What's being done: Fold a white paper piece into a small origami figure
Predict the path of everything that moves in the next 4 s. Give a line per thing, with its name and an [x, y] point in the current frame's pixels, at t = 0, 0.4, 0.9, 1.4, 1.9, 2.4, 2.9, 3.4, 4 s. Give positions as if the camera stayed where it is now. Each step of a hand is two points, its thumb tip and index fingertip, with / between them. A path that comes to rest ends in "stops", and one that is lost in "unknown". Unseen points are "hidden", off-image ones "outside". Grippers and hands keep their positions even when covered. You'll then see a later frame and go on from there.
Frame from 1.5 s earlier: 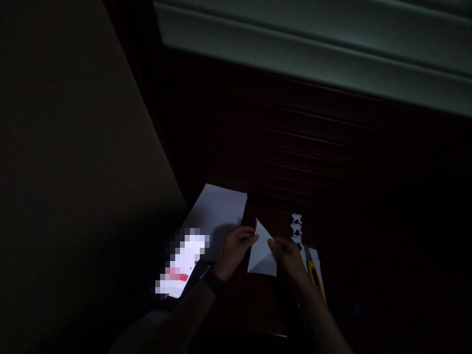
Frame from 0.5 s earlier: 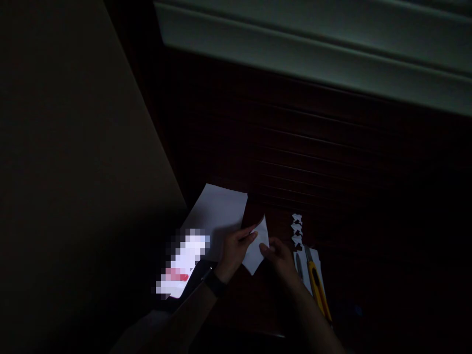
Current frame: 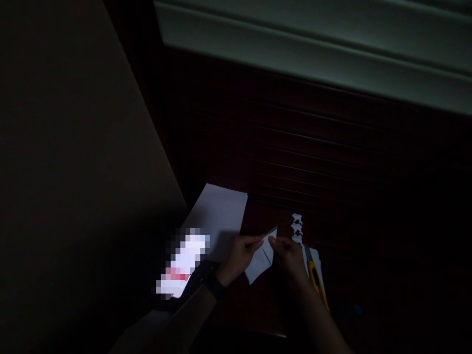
left hand: [263, 241]/[268, 235] [265, 245]/[271, 240] [268, 247]/[271, 239] [267, 246]/[272, 243] [268, 248]/[273, 244] [266, 246]/[271, 241] [265, 246]/[270, 241] [262, 241]/[265, 237] [259, 238]/[261, 233]
right hand: [274, 241]/[271, 240] [279, 240]/[276, 240] [277, 240]/[275, 244] [280, 239]/[279, 237] [280, 238]/[280, 239] [279, 237]/[278, 241] [278, 237]/[276, 242] [271, 245]/[271, 253] [269, 245]/[269, 255]

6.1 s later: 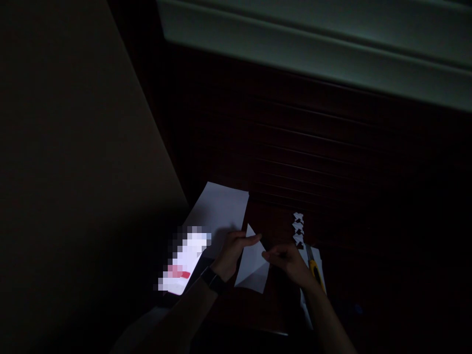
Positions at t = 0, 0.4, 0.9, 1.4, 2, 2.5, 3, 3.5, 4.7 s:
small creased white paper: [253, 264] [255, 263] [256, 271] [257, 266] [253, 261] [258, 244] [254, 242] [262, 246] [261, 253]
left hand: [259, 236]/[258, 242] [262, 240]/[262, 242] [249, 228]/[250, 227] [259, 237]/[263, 240] [251, 229]/[254, 228] [253, 229]/[258, 233] [253, 229]/[253, 236] [259, 234]/[263, 231] [260, 244]/[263, 239]
right hand: [268, 254]/[269, 265] [267, 249]/[264, 254] [266, 254]/[266, 262] [266, 248]/[262, 250] [271, 254]/[266, 256] [277, 244]/[274, 245] [279, 240]/[275, 237] [272, 243]/[273, 232] [281, 247]/[277, 237]

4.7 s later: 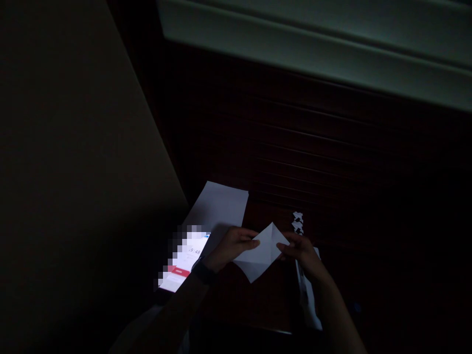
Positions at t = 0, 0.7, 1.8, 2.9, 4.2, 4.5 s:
small creased white paper: [260, 252] [256, 256] [256, 272] [257, 262] [263, 264] [262, 256]
left hand: [260, 243]/[263, 238] [263, 241]/[266, 237] [272, 256]/[268, 255] [267, 247]/[272, 244] [268, 243]/[265, 251] [262, 237]/[259, 247]
right hand: [281, 246]/[276, 236] [283, 244]/[279, 245] [271, 246]/[271, 250] [283, 243]/[280, 240] [282, 239]/[286, 245] [296, 230]/[293, 234]

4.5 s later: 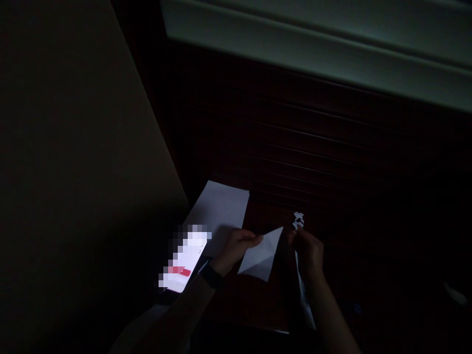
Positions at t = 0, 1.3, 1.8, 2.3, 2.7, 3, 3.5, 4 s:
small creased white paper: [262, 256] [264, 238] [263, 231] [267, 226] [268, 223] [267, 223] [270, 226] [270, 222]
left hand: [262, 237]/[259, 247] [260, 232]/[259, 238] [258, 228]/[258, 235] [262, 231]/[263, 228] [264, 234]/[265, 239] [263, 234]/[262, 237] [260, 229]/[264, 235] [260, 235]/[263, 227]
right hand: [296, 230]/[293, 234] [278, 240]/[284, 233] [272, 256]/[267, 245] [276, 239]/[272, 245] [277, 239]/[274, 243] [275, 240]/[274, 243] [279, 237]/[272, 238] [279, 237]/[274, 233]

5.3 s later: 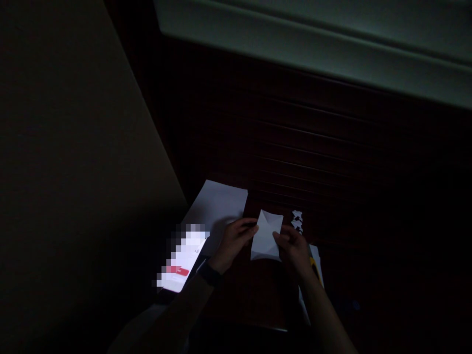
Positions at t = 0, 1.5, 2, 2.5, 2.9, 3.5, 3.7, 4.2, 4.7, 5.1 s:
small creased white paper: [267, 236] [260, 247] [263, 241] [263, 247] stops
left hand: [258, 228]/[259, 221] [259, 232]/[259, 230] [261, 232]/[258, 224] [263, 234]/[268, 233] [262, 233]/[264, 228] [261, 232]/[264, 232] [262, 232]/[265, 236] [264, 236]/[267, 239] stops
right hand: [277, 234]/[277, 230] [270, 239]/[269, 235] [278, 234]/[275, 234] [279, 237]/[278, 231] [278, 236]/[278, 230] [273, 236]/[268, 238] [273, 236]/[268, 239] [275, 234]/[268, 238] [276, 235]/[270, 240] [273, 235]/[267, 237]

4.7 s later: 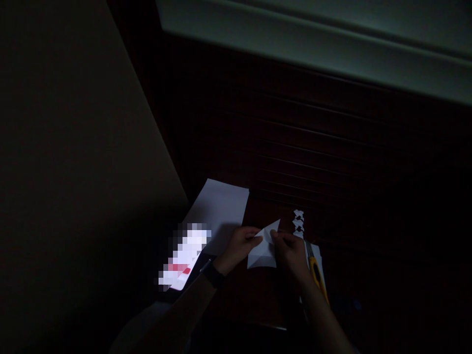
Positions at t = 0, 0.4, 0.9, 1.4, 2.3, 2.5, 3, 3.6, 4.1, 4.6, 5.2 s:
left hand: [265, 237]/[267, 234] [265, 237]/[267, 237] [265, 239]/[269, 233] [270, 245]/[273, 230] [262, 233]/[267, 228] [261, 233]/[266, 230] [262, 233]/[266, 224] [264, 241]/[271, 233] stops
right hand: [277, 234]/[271, 239] [275, 234]/[269, 236] [272, 240]/[269, 240] [274, 236]/[275, 235] [277, 239]/[282, 236] [278, 236]/[279, 229] [275, 241]/[272, 234] [279, 238]/[277, 237] [278, 239]/[276, 235] [276, 239]/[274, 236] [276, 239]/[279, 236]

